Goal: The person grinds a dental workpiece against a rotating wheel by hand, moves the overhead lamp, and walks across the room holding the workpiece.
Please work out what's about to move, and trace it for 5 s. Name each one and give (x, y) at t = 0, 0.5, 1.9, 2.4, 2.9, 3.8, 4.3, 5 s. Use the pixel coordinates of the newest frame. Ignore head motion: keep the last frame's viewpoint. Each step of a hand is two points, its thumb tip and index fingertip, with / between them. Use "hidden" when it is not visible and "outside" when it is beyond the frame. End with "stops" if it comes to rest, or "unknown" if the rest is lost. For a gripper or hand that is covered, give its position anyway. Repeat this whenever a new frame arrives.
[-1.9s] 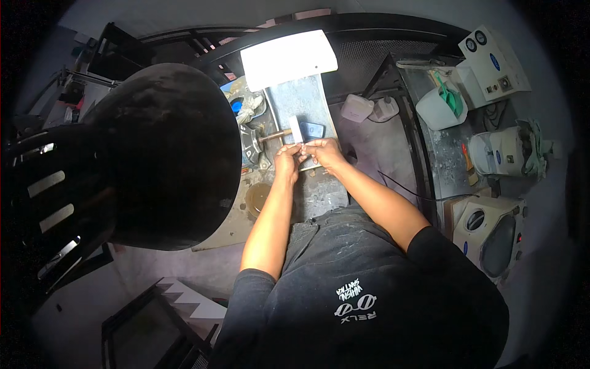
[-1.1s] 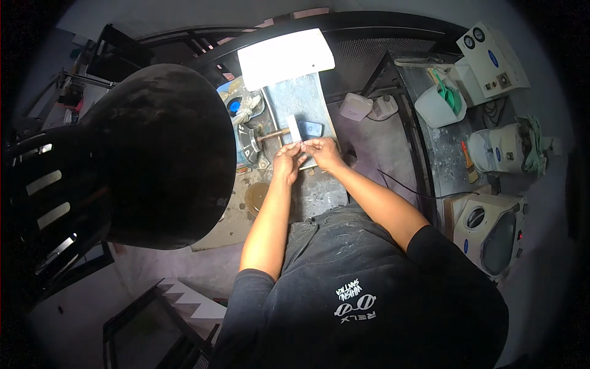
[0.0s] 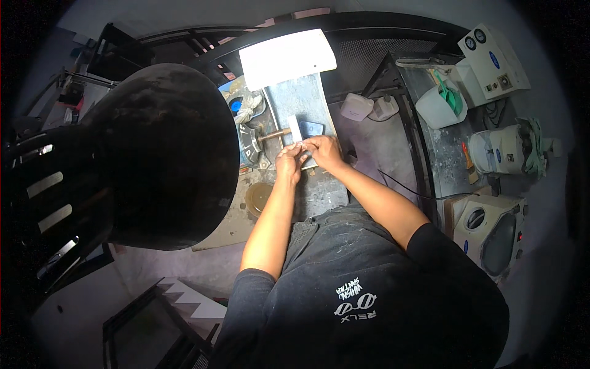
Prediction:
small pink dental workpiece: (301, 145) (300, 146) (288, 149) (289, 161) (289, 165) (281, 169) (279, 172) (281, 173)
left hand: (297, 141)/(299, 141) (295, 143)/(297, 141) (280, 148)/(283, 147) (279, 159)/(282, 156) (281, 162)/(283, 159) (278, 173)/(273, 163) (275, 176)/(270, 170) (281, 176)/(275, 169)
right hand: (307, 142)/(305, 138) (303, 142)/(302, 142) (298, 150)/(299, 149) (296, 163)/(295, 158) (298, 166)/(297, 160) (294, 170)/(292, 162) stops

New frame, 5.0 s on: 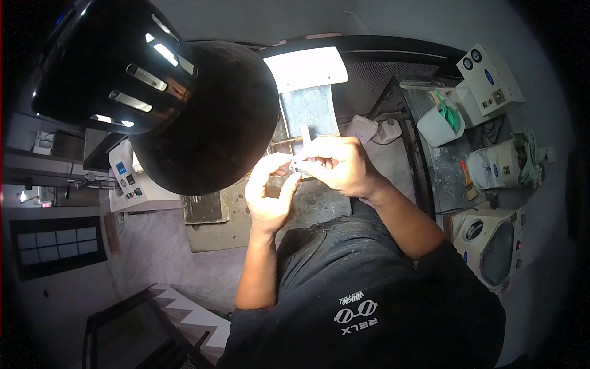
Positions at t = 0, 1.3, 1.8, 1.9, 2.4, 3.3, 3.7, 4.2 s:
small pink dental workpiece: (295, 165) (287, 173) (308, 165) (310, 161) (310, 158) stops
left hand: (294, 170)/(290, 161) (283, 166)/(283, 163) (304, 162)/(305, 160) (305, 160)/(305, 158) (304, 156)/(306, 154) (305, 154)/(306, 151) (306, 151)/(309, 148) (308, 153)/(314, 150)
right hand: (307, 162)/(305, 156) (318, 156)/(320, 144) (311, 161)/(310, 162) (313, 159)/(311, 159) (313, 154)/(312, 155) (308, 153)/(309, 154) stops

